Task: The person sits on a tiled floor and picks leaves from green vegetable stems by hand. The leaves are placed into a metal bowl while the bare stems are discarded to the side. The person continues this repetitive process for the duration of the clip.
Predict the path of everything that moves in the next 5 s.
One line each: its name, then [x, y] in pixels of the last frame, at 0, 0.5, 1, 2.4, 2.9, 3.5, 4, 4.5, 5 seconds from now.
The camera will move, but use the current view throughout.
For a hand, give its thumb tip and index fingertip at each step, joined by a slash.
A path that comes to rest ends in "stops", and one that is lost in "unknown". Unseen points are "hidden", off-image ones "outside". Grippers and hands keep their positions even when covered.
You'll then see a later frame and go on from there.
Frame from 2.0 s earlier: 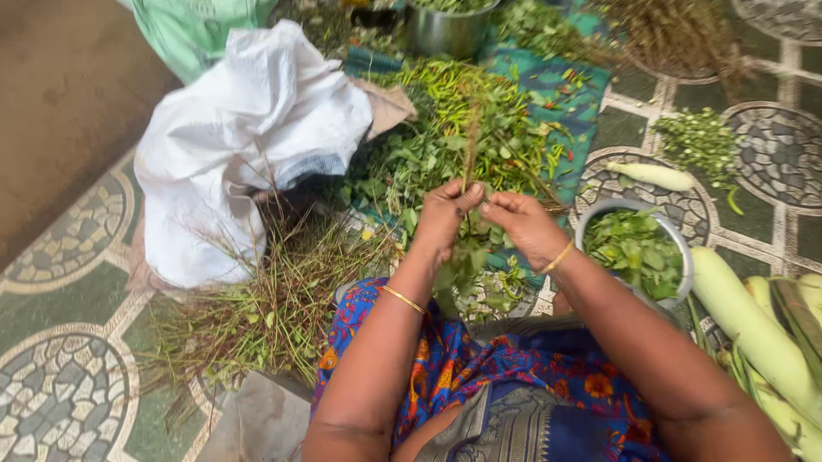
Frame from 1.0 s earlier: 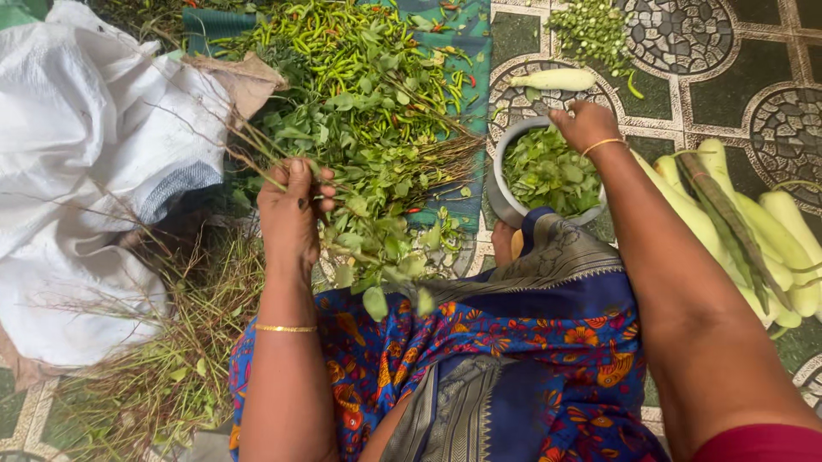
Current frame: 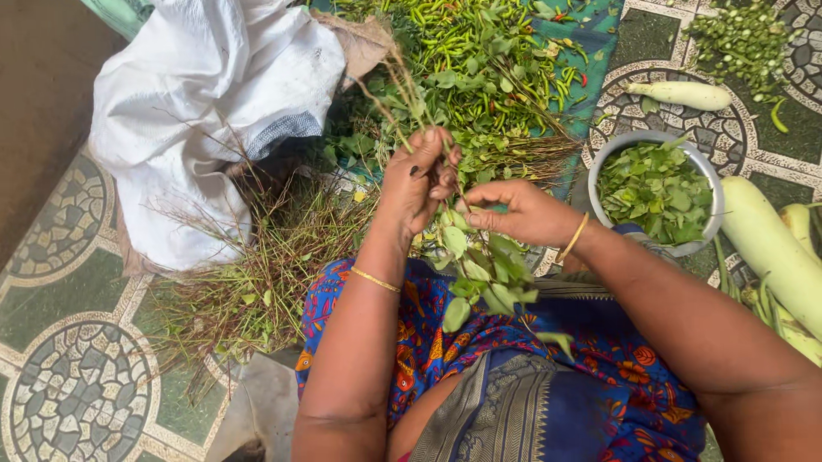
bunch of leafy stems: [447, 193] [442, 194] [408, 175] [442, 173] [441, 178] [464, 192] [466, 200] [468, 207] [505, 232]
left hand: [431, 128]/[444, 138] [433, 129]/[442, 146] [372, 110]/[387, 120] [426, 127]/[435, 141] [423, 124]/[435, 135] [442, 137]/[457, 148] [455, 141]/[467, 153] [472, 147]/[477, 163] [532, 182]/[531, 197]
right hand: [471, 215]/[460, 208] [473, 213]/[475, 223] [572, 181]/[562, 193] [677, 160]/[686, 167] [619, 152]/[617, 140] [478, 211]/[463, 217] [477, 224]/[468, 223] [484, 234]/[491, 231] [525, 257]/[532, 257]

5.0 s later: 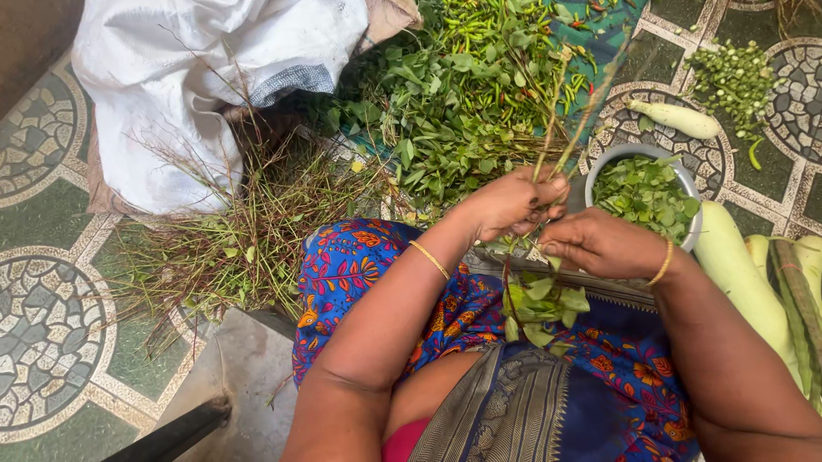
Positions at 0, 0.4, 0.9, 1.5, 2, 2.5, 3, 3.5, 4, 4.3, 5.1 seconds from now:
bunch of leafy stems: [529, 225] [481, 177] [507, 188] [464, 148] [471, 169] [433, 159] [450, 151] [446, 153] [399, 143] [424, 157] [469, 157]
left hand: [567, 179]/[561, 193] [480, 108]/[485, 125] [496, 127]/[505, 141] [433, 108]/[446, 118] [427, 119]/[442, 129] [394, 97]/[409, 109] [407, 105]/[421, 117] [403, 107]/[419, 116] [363, 78]/[379, 96] [397, 81]/[412, 101] [459, 109]/[466, 118]
right hand: [546, 252]/[550, 253] [600, 227]/[591, 238] [530, 202]/[521, 199] [524, 207]/[510, 213] [498, 210]/[501, 225] [648, 155]/[657, 162] [545, 181]/[562, 182] [495, 204]/[503, 199] [596, 204]/[596, 203] [629, 184]/[655, 164] [517, 199]/[511, 204]

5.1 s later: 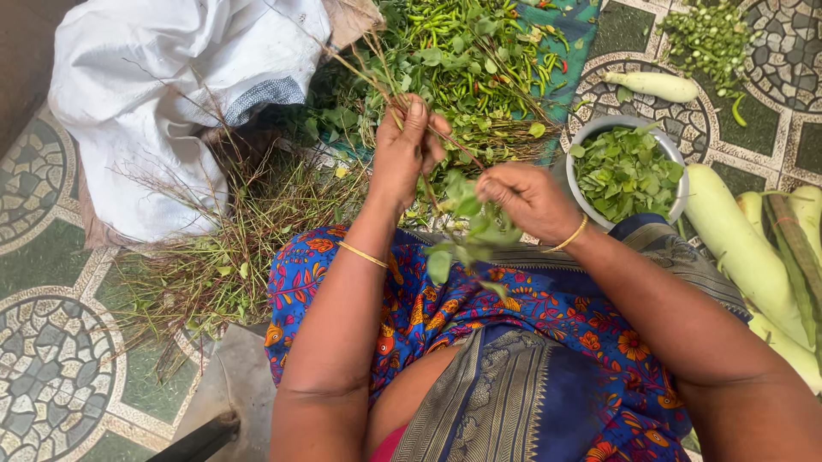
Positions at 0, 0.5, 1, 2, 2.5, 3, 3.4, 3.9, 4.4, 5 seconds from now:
bunch of leafy stems: [434, 148] [424, 132] [374, 127] [477, 189] [484, 172] [451, 163] [443, 161] [470, 164] [436, 138] [468, 156]
handful of plucked green leaves: hidden [505, 235] [486, 260] [607, 158] [602, 153] [730, 104] [562, 184] [525, 211] [614, 178] [628, 168]
left hand: [417, 101]/[426, 109] [420, 105]/[411, 97] [348, 91]/[342, 83] [497, 180]/[498, 194] [506, 181]/[496, 190] [484, 176]/[474, 184] [473, 155]/[471, 160] [493, 176]/[489, 172] [462, 150]/[454, 157] [483, 169]/[479, 172]
right hand: [487, 184]/[483, 189] [494, 186]/[489, 208] [496, 213]/[491, 231] [621, 103]/[617, 122] [606, 106]/[626, 112] [731, 54]/[736, 70] [583, 140]/[527, 137] [503, 186]/[498, 199] [601, 127]/[587, 127] [617, 145]/[619, 149]

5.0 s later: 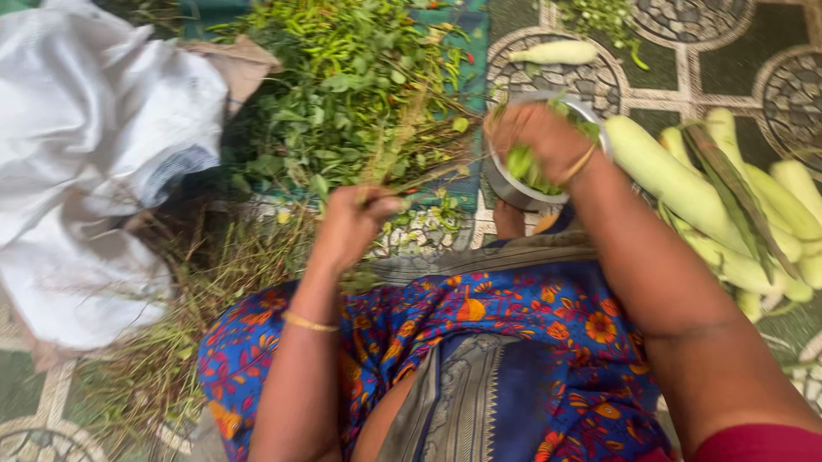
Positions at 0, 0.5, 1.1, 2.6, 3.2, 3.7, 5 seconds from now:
bunch of leafy stems: [372, 193] [295, 186] [279, 170] [322, 202] [336, 212] [325, 190] [330, 203]
handful of plucked green leaves: [527, 164] hidden hidden hidden hidden hidden [399, 257]
left hand: [391, 202]/[389, 204] [306, 176]/[314, 178] [282, 168]/[287, 164] [305, 182]/[285, 165] [342, 225]/[340, 217] [330, 190]/[320, 177] [315, 171]/[324, 175]
right hand: [510, 145]/[513, 148] [561, 117]/[584, 110] [577, 125]/[591, 110] [352, 233]/[350, 231] [358, 251]/[358, 246] [358, 229]/[354, 238] [366, 241]/[358, 236]

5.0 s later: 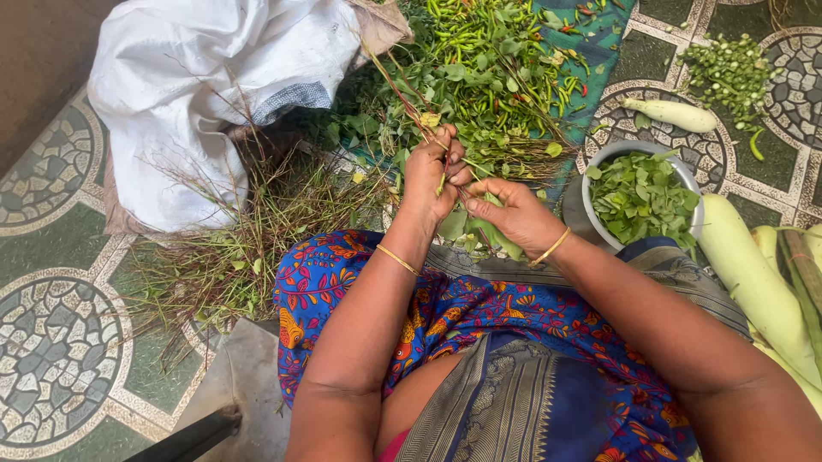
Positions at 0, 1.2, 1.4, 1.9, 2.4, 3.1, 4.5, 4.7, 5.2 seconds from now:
bunch of leafy stems: [447, 160] [410, 159] [465, 165] [486, 185] [493, 190] [433, 159] hidden hidden hidden
handful of plucked green leaves: [495, 231] [547, 213] [533, 225] [532, 238] [544, 219] [557, 197] [523, 242] [517, 244] [499, 233]
left hand: [442, 128]/[450, 134] [419, 134]/[428, 143] [481, 161]/[499, 169] [505, 183]/[503, 196] [504, 196]/[504, 201] [452, 161]/[457, 176] [407, 186]/[406, 180] [492, 208]/[500, 196] [497, 208]/[489, 226]
right hand: [470, 205]/[461, 199] [534, 176]/[531, 197] [513, 184]/[512, 209] [497, 210]/[498, 225] [512, 219]/[520, 223] [535, 159]/[543, 176] [507, 213]/[499, 227] [511, 211]/[502, 228] [502, 249]/[504, 244]

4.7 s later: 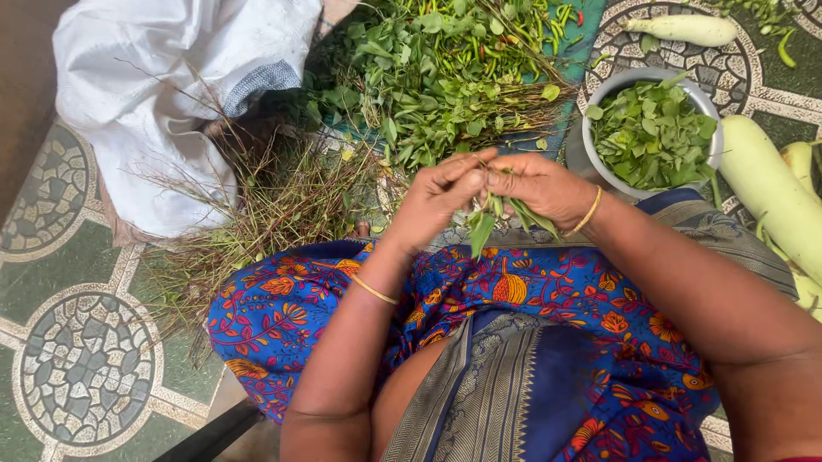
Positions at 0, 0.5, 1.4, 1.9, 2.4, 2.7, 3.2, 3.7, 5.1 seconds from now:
handful of plucked green leaves: [501, 213] [482, 202] [703, 150] hidden hidden hidden hidden hidden hidden
leafy green sprigs: [498, 26] [498, 26] [498, 26] [498, 26] [498, 26] [498, 26] [481, 47] [469, 23] [387, 222]
left hand: [468, 178]/[478, 162] [475, 177]/[469, 197] [340, 200]/[331, 192] [341, 211]/[333, 203] [361, 240]/[352, 217] [365, 246]/[364, 229] [360, 269]/[357, 248] [356, 208]/[344, 191] [379, 147]/[396, 165]
right hand: [490, 178]/[483, 198] [488, 218]/[490, 213] [706, 108]/[702, 119] [617, 153]/[649, 135] [603, 110]/[614, 107] [534, 102]/[552, 68] [507, 118]/[518, 112] [505, 75]/[514, 87] [432, 143]/[415, 140]

